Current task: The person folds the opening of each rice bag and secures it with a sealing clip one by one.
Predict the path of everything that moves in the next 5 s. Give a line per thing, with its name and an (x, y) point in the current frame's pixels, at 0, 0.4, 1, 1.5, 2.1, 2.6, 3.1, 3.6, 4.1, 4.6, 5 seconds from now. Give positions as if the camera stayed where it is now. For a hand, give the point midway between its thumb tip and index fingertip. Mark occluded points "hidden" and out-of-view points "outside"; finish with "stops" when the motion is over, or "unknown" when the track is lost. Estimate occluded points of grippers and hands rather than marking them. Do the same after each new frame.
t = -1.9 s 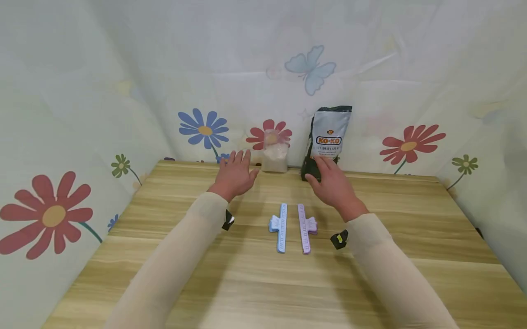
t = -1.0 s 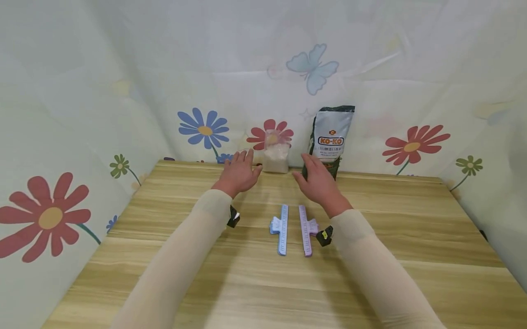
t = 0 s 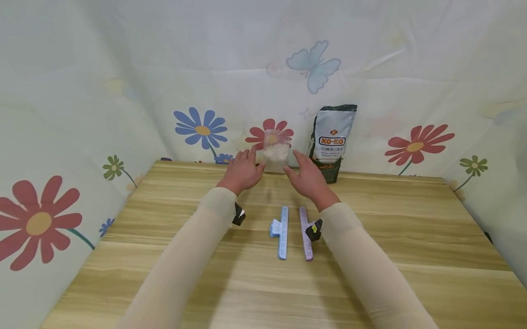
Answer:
small clear bag of rice: (277, 155) (277, 155) (276, 154) (275, 153) (275, 153) (276, 155) (274, 160) (273, 164) (270, 174) (270, 183) (269, 183)
left hand: (255, 155) (255, 155) (257, 151) (260, 148) (262, 147) (262, 145) (262, 151) (258, 155) (255, 159) stops

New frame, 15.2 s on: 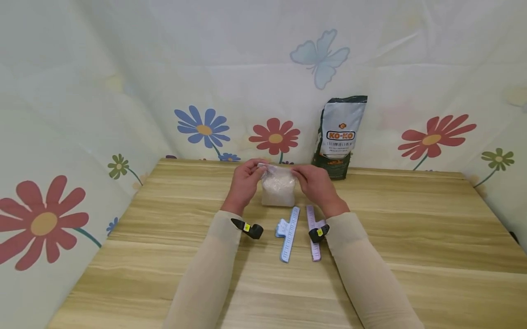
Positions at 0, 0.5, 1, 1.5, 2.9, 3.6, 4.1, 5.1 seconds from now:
small clear bag of rice: (278, 186) (278, 188) (279, 189) (279, 188) (268, 184) stops
right hand: (285, 172) (275, 171) (275, 172) (281, 173) (294, 178) (305, 188) (310, 199) (315, 219)

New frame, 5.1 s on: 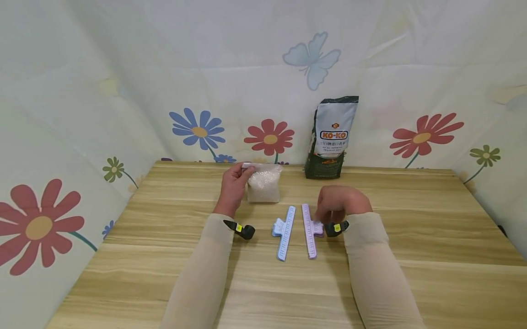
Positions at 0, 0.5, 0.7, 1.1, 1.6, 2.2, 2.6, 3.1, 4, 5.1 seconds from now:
purple sealing clip: (310, 230) (309, 231) (311, 228) (315, 223) (314, 213) (315, 206) (315, 202) (314, 195) (312, 185) (311, 179)
right hand: (310, 217) (310, 220) (311, 218) (310, 212) (310, 206) (307, 201) (304, 195) (305, 188) (306, 178) (308, 172)

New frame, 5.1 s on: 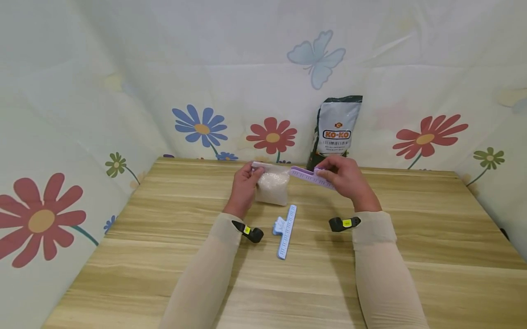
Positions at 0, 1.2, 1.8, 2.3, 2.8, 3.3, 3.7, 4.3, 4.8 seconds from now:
purple sealing clip: (313, 178) (305, 176) (300, 174) (293, 173) (288, 172) (284, 171) (283, 171) (281, 171) (279, 171)
right hand: (310, 171) (302, 171) (298, 170) (293, 170) (289, 170) (285, 169) (283, 169) (278, 168) (276, 169)

